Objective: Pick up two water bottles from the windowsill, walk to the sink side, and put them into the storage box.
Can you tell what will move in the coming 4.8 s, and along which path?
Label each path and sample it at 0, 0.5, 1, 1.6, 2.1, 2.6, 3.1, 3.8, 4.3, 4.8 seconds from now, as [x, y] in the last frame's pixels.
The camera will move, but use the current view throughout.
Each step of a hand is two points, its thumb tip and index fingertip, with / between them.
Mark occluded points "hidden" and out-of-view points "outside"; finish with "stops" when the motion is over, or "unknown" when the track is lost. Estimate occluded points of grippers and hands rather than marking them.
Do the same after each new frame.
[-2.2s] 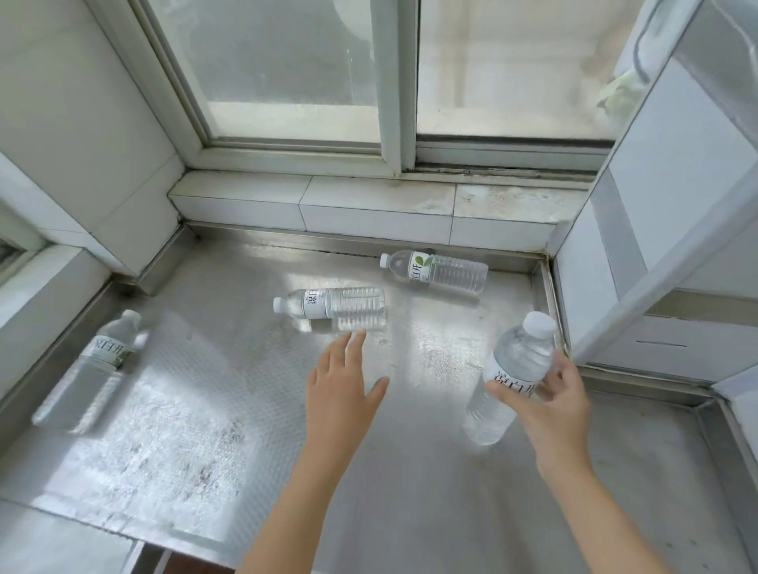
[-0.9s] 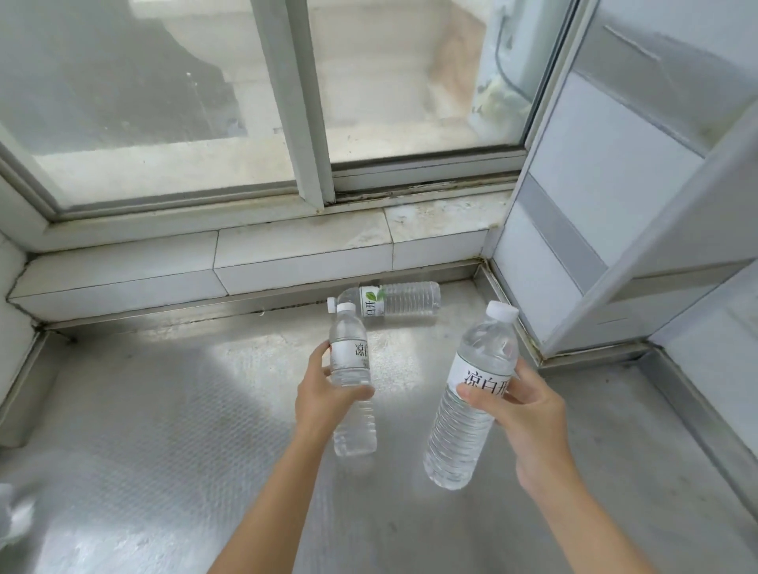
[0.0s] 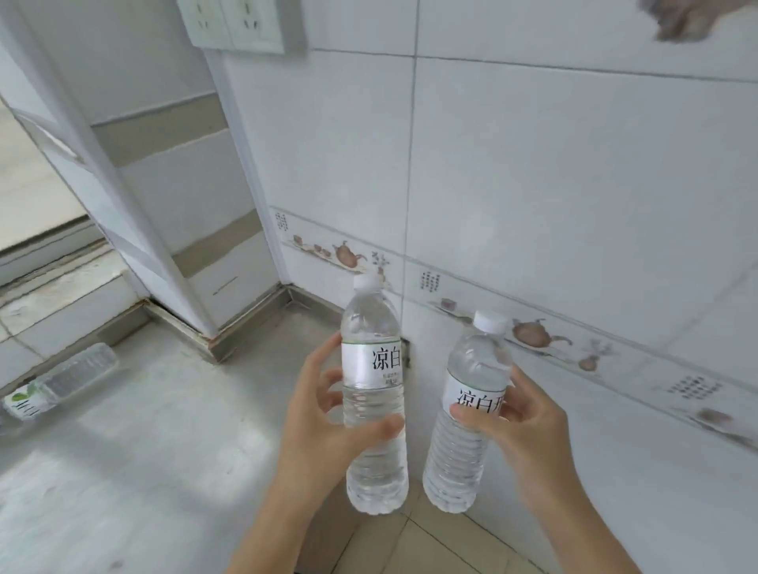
clear water bottle with white cap: [469, 414] outside outside hidden hidden hidden hidden outside outside hidden
clear water bottle with white cap: [373, 396] outside outside hidden hidden hidden outside outside outside hidden
left hand: [404, 429]/[348, 336] outside outside unknown
right hand: [454, 421]/[474, 360] outside outside unknown

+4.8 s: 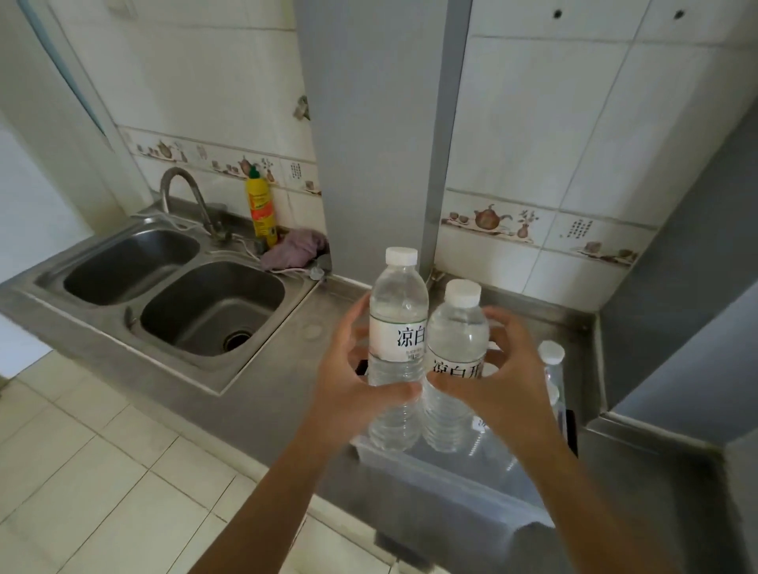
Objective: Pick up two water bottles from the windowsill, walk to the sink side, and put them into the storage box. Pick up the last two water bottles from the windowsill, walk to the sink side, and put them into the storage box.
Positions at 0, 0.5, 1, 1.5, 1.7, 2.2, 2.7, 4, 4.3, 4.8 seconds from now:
clear water bottle with white cap: [454, 369] [439, 332] [441, 347] [452, 366] [452, 366] [452, 366] hidden hidden hidden hidden
clear water bottle with white cap: [397, 353] [401, 324] [408, 329] [415, 349] [415, 349] [415, 349] hidden hidden hidden hidden
left hand: [423, 392]/[379, 302] [414, 348]/[402, 302] [420, 358]/[419, 308] [453, 313]/[455, 297] [491, 360]/[505, 336] outside unknown
right hand: [427, 382]/[472, 318] [410, 319]/[450, 300] [439, 345]/[449, 324] [465, 343]/[474, 316] [514, 399]/[541, 377] unknown

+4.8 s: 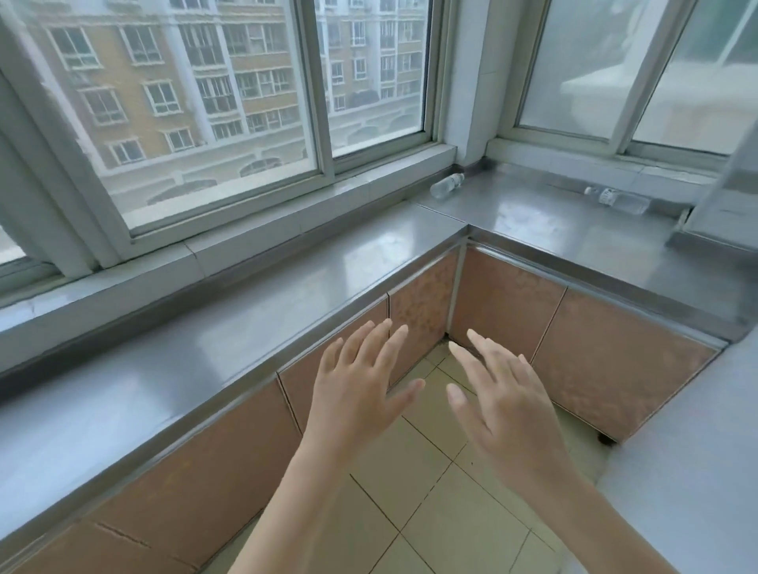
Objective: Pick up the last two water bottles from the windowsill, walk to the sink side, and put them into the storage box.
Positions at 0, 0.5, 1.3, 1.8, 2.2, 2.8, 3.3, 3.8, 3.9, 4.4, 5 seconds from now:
clear water bottle with white cap: [447, 186] [447, 186] [447, 186] [454, 178] [455, 188] [532, 170] [552, 180] [543, 179] [538, 178] [485, 178] [402, 228]
clear water bottle with green leaf label: [618, 199] [618, 199] [618, 199] [618, 199] [618, 199] [618, 199] [618, 199] [595, 197] [584, 190] [528, 180] [445, 203]
left hand: [420, 377]/[403, 319] [473, 253]/[460, 227] [480, 184]/[471, 174] [455, 184]/[450, 175] [461, 188]/[452, 182] [543, 166]/[533, 164] [566, 175]/[553, 175] [558, 174]/[545, 173] [551, 174]/[539, 170] [503, 171]/[483, 169] [430, 215]/[393, 215]
right hand: [454, 386]/[453, 353] [497, 245]/[494, 234] [500, 166]/[500, 167] [497, 156]/[498, 158] [511, 159]/[513, 165] [570, 183]/[576, 180] [604, 206]/[613, 194] [589, 201]/[590, 191] [576, 194]/[582, 182] [522, 184]/[522, 173] [442, 221]/[430, 192]

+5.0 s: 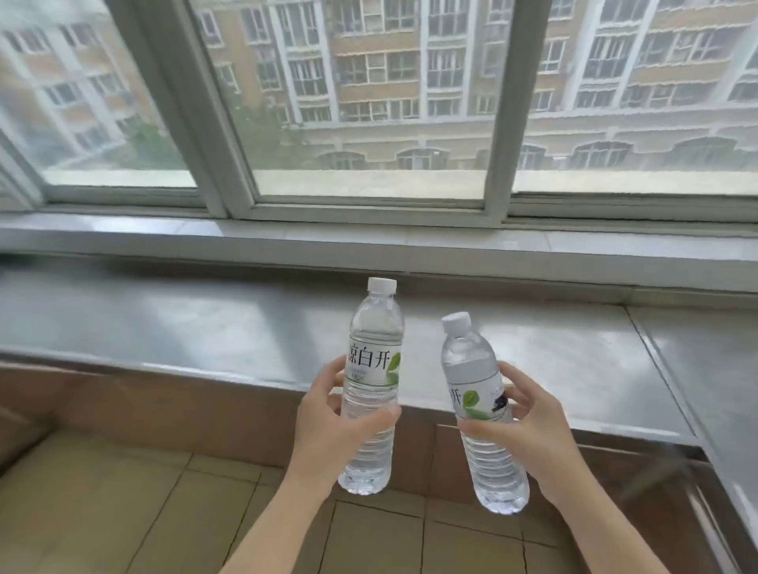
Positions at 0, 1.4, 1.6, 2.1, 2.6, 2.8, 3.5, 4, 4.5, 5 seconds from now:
clear water bottle with green leaf label: [484, 413] outside hidden hidden hidden hidden hidden hidden hidden hidden
right hand: [462, 435]/[488, 365] outside unknown

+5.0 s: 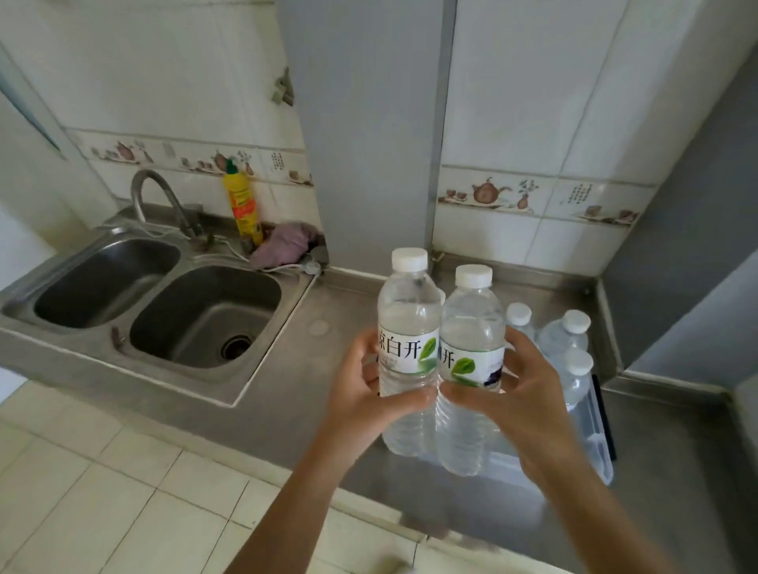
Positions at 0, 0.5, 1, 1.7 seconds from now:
clear water bottle with white cap: [409, 355] [413, 337] [418, 360] [428, 363]
clear water bottle with green leaf label: [469, 370] [457, 349] [455, 370] [458, 371]
left hand: [433, 406]/[400, 335] [432, 369]/[410, 319] [433, 383]/[411, 332] [435, 388]/[444, 327]
right hand: [443, 400]/[478, 328] [430, 355]/[459, 322] [439, 373]/[452, 343] [450, 391]/[451, 335]

